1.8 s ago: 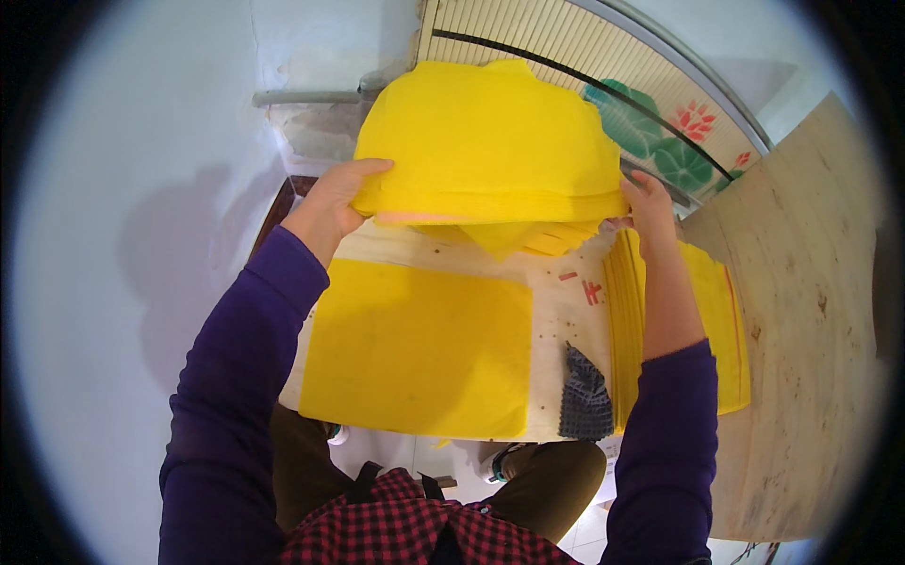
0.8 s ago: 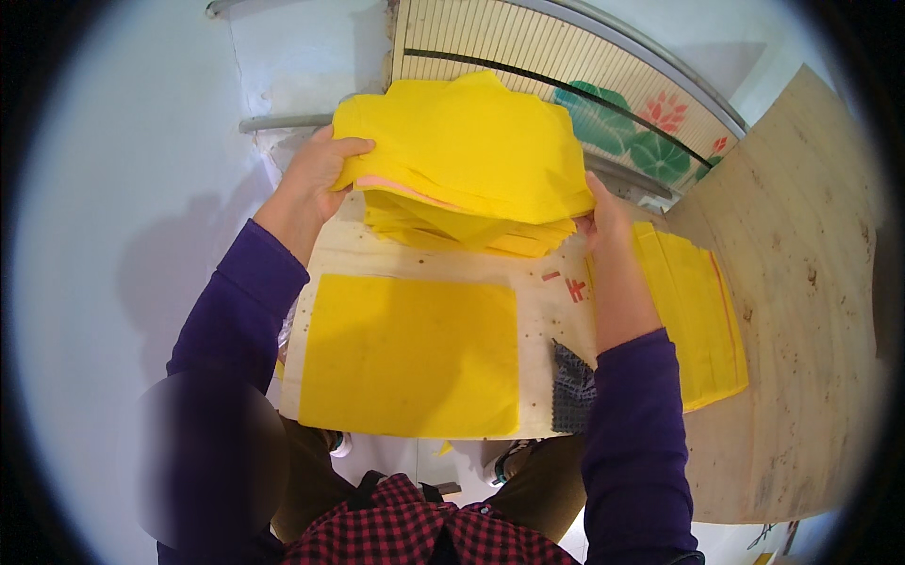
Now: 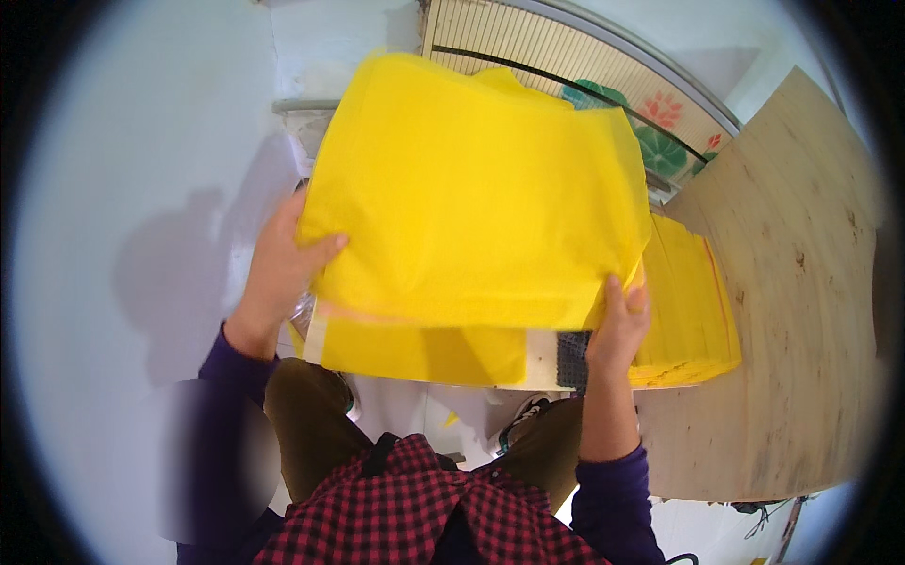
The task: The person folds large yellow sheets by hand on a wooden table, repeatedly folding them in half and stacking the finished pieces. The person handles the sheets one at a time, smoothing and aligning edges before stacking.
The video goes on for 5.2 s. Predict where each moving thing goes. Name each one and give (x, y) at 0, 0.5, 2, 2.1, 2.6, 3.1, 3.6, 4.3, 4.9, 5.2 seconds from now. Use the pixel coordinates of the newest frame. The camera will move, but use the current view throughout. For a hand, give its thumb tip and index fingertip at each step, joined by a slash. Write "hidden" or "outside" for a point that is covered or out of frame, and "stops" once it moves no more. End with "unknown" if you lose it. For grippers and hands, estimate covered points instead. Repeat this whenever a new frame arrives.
bunch of yellow sheets with a pink layer: (474, 205) (429, 337) (429, 312) (430, 314) (425, 304) (423, 312) (423, 312) (423, 312) hidden hidden
yellow sheet: hidden (489, 147) (489, 147) (489, 147) (489, 147) (479, 163) (460, 270) (422, 324) (434, 312) (434, 310)
left hand: (339, 237)/(333, 193) (333, 371)/(330, 345) (336, 325)/(330, 302) (339, 327)/(333, 305) (326, 316)/(315, 297) (348, 305)/(342, 283) (390, 310)/(393, 299) (333, 308)/(337, 300) (353, 277)/(354, 263) (356, 279)/(355, 268)
right hand: (611, 280)/(620, 263) (513, 393)/(518, 381) (518, 366)/(530, 351) (521, 365)/(536, 348) (533, 222)/(540, 218) (512, 214)/(509, 209) (458, 351)/(452, 343) (515, 348)/(514, 342) (523, 359)/(523, 355) (519, 362)/(518, 358)

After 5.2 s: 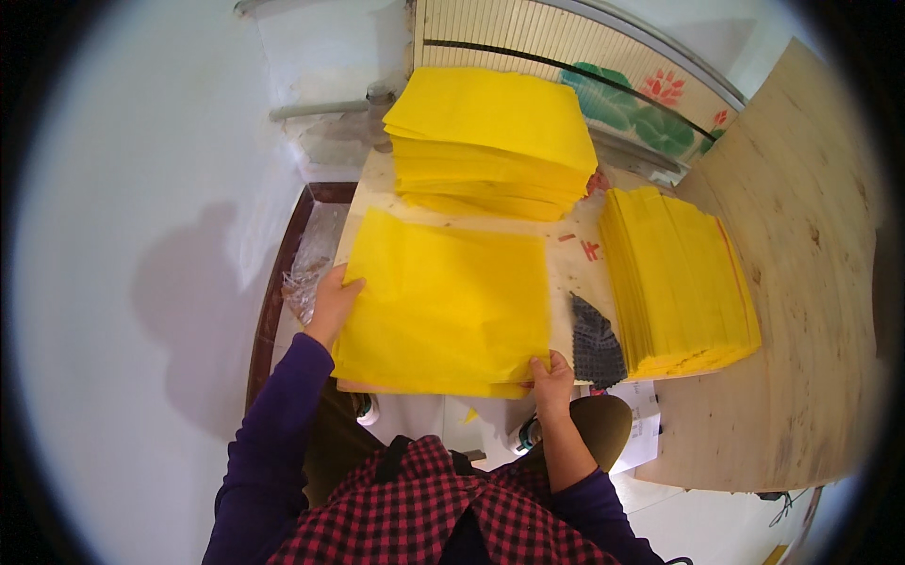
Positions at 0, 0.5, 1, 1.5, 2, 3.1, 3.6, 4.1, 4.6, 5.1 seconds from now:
yellow sheet: (444, 308) (442, 307) (432, 313) (428, 312) (453, 296) (427, 307) stops
left hand: (363, 281)/(362, 270) (357, 297)/(346, 275) (331, 346)/(310, 326) (367, 362)/(375, 359) (379, 315)/(390, 318) (331, 358)/(366, 338) (333, 373)/(363, 353) (344, 375)/(370, 357) unknown
right hand: (534, 356)/(533, 353) (532, 361)/(535, 353) (535, 370)/(553, 338) (428, 391)/(423, 348) (439, 339)/(443, 334) (470, 264)/(470, 262) (433, 130)/(439, 123) (433, 128)/(441, 123) (439, 124)/(446, 122) (446, 115)/(453, 118)

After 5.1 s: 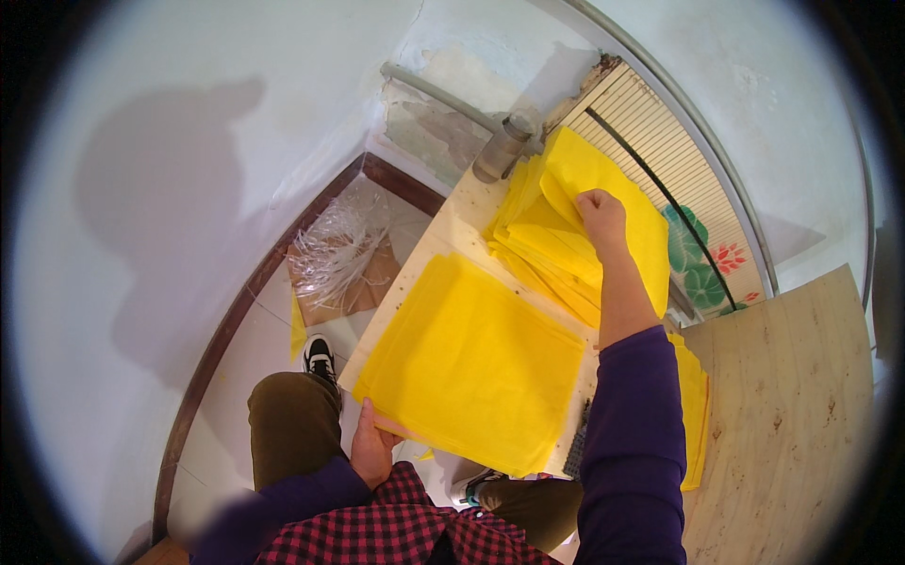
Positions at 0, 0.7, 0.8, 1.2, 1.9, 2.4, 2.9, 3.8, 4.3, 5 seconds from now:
yellow sheet: (611, 206) (606, 203) (607, 202) (599, 232) (511, 367) (488, 379) (490, 381) (469, 399) (504, 384) (483, 366)
left hand: (364, 400)/(393, 388) (373, 401)/(399, 391) (374, 401)/(397, 389) (349, 405)/(352, 387) (415, 344)/(424, 335) (421, 350)/(428, 342) (428, 361)/(438, 350) (384, 350)/(394, 332) (435, 319)/(449, 300) (400, 323)/(393, 311)
right hand: (578, 197)/(579, 201) (619, 201)/(620, 204) (619, 200)/(621, 203) (596, 256)/(597, 253) (458, 427)/(463, 419) (486, 445)/(487, 440) (533, 439)/(502, 421) (534, 446)/(535, 435) (559, 452)/(567, 440) (535, 452)/(537, 443)

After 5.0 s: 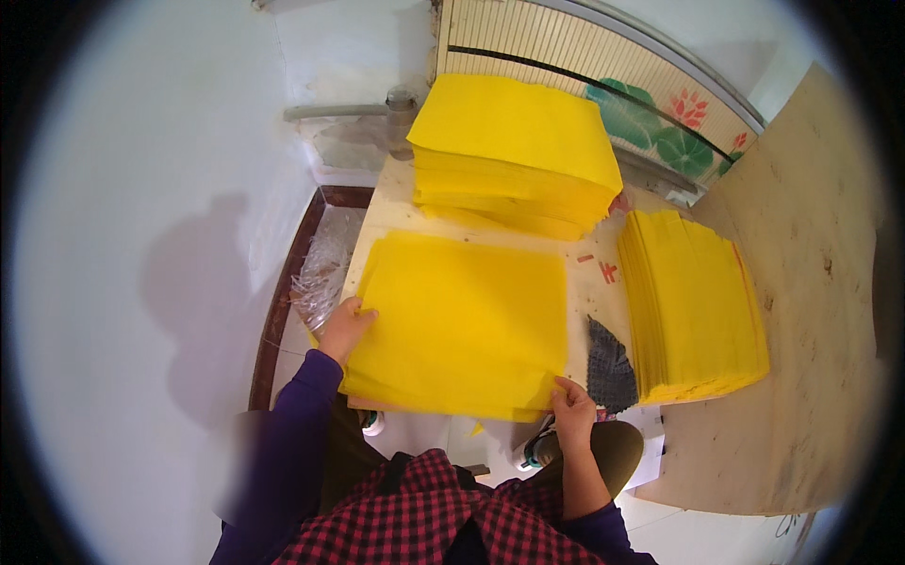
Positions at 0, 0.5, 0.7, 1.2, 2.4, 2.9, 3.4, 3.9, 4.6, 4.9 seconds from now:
yellow sheet: (460, 322) (452, 320) (446, 319) (440, 321) hidden hidden hidden hidden hidden hidden
yellow sheet: (516, 124) (516, 124) (516, 124) (509, 117) (473, 278) (463, 322) (461, 322) (451, 323) (444, 329) (442, 330)
left hand: (372, 313)/(366, 306) (374, 317)/(367, 303) (375, 322)/(367, 313) (379, 322)/(368, 314) (387, 295)/(396, 294) (384, 316)/(387, 310) (376, 311)/(382, 303) (340, 305)/(327, 284) (415, 402)/(426, 397) (425, 402)/(435, 401)
right hand: (553, 391)/(555, 381) (561, 287)/(566, 290) (509, 198)/(513, 189) (473, 142)/(476, 135) (422, 346)/(423, 343) (474, 396)/(480, 388) (571, 384)/(576, 377) (559, 386)/(568, 370) (476, 286)/(482, 259) (459, 272)/(467, 245)

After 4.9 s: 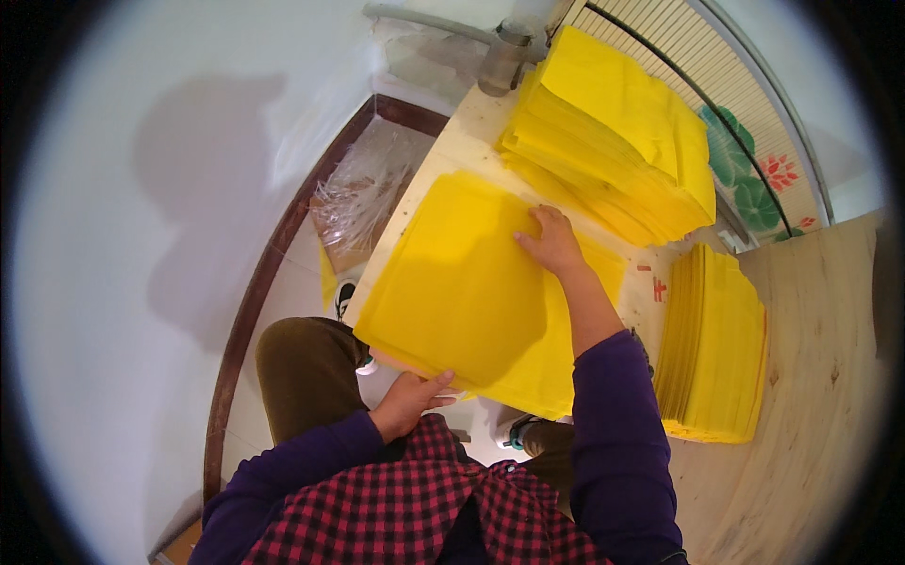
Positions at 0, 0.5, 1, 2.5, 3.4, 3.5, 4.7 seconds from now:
yellow sheet: (484, 294) (478, 296) (499, 293) (515, 281) stops
left hand: (448, 370)/(455, 367) (453, 365)/(460, 365) (460, 358)/(467, 351) (477, 332)/(473, 311) (466, 334)/(459, 310) (465, 333)/(458, 308) (470, 322)/(461, 304)
right hand: (518, 236)/(533, 209) (508, 253)/(527, 217) (496, 383)/(504, 350) (547, 364)/(559, 358) (574, 372)/(577, 365) (573, 373)/(576, 366) (526, 360)/(528, 341)

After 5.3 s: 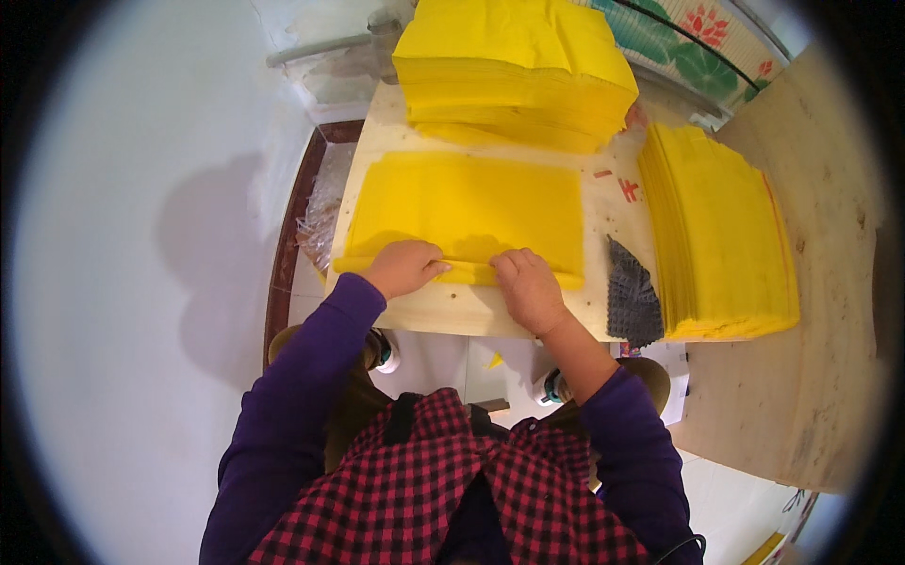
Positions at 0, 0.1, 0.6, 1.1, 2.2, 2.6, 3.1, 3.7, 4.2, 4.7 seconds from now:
yellow sheet: (464, 226) (462, 224) (467, 214) (469, 207) (469, 219) (467, 225) (462, 221) (458, 217) (440, 240) (403, 259)
left hand: (445, 273)/(431, 266) (446, 269)/(432, 263) (442, 257)/(436, 245) (452, 243)/(451, 228) (454, 251)/(457, 227) (459, 252)/(459, 234) (452, 245)/(456, 218) (435, 232)/(431, 208) (417, 233)/(434, 228) (398, 235)/(397, 219)
right hand: (500, 282)/(495, 267) (497, 283)/(493, 267) (491, 259)/(489, 247) (488, 247)/(487, 235) (479, 255)/(480, 235) (479, 255)/(481, 235) (474, 245)/(474, 226) (471, 235)/(466, 216) (446, 258)/(453, 243) (442, 298)/(437, 248)

